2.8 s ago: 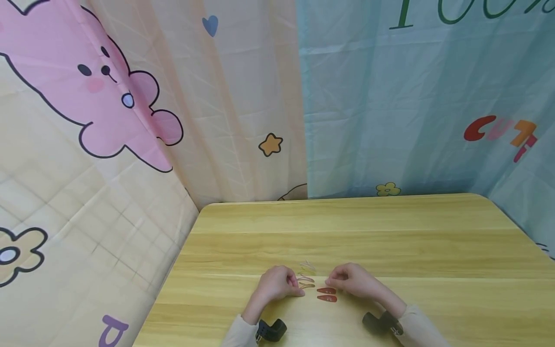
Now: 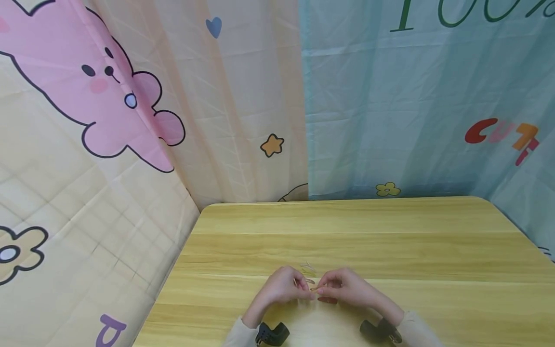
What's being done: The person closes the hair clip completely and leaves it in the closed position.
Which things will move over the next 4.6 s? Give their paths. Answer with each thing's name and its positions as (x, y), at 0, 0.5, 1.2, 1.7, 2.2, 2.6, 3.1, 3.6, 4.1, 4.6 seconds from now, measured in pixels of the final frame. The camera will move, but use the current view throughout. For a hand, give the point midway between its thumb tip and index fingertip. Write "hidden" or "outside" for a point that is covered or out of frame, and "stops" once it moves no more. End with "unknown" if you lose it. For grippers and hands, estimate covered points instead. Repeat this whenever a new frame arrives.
left hand: (309, 299) (309, 297) (310, 287) stops

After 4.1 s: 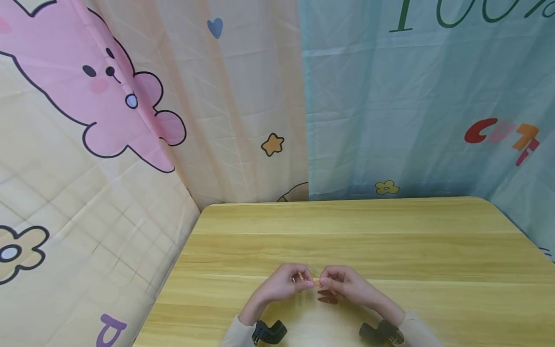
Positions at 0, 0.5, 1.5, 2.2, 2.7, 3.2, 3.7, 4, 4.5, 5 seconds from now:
left hand: (312, 288) (311, 287) (310, 285) (302, 279) (299, 280) (301, 282) (302, 283) (302, 283) (301, 283) (297, 281)
right hand: (320, 287) (319, 286) (320, 283) (326, 277) (330, 282) stops

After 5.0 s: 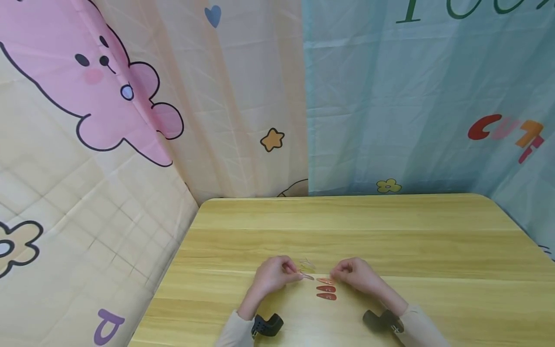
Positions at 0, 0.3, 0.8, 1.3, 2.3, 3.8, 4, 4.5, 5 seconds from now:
pink snap hair clip: (306, 277) (306, 277) (306, 276) (306, 276) (310, 275) (315, 280) stops
left hand: (297, 278) (298, 280) (298, 282) (298, 282) (302, 282) (309, 285) stops
right hand: (332, 278) (332, 278) (332, 277) (331, 277) (327, 277) (320, 284) stops

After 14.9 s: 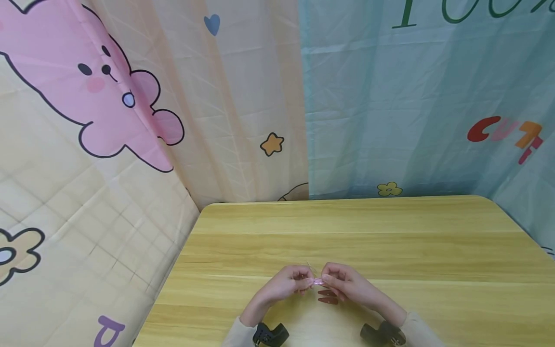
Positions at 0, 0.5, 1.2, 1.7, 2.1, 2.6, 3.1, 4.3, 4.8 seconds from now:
pink snap hair clip: (317, 281) (317, 281) (317, 281) (318, 279) (319, 279) (319, 278) (320, 276) (328, 274) (327, 277)
left hand: (311, 287) (311, 287) (311, 285) (312, 284) (312, 282) (311, 280) (312, 278) (296, 269) (298, 272)
right hand: (322, 283) (321, 283) (322, 283) (321, 283) (321, 282) (322, 280) (324, 279) (335, 275) (336, 279)

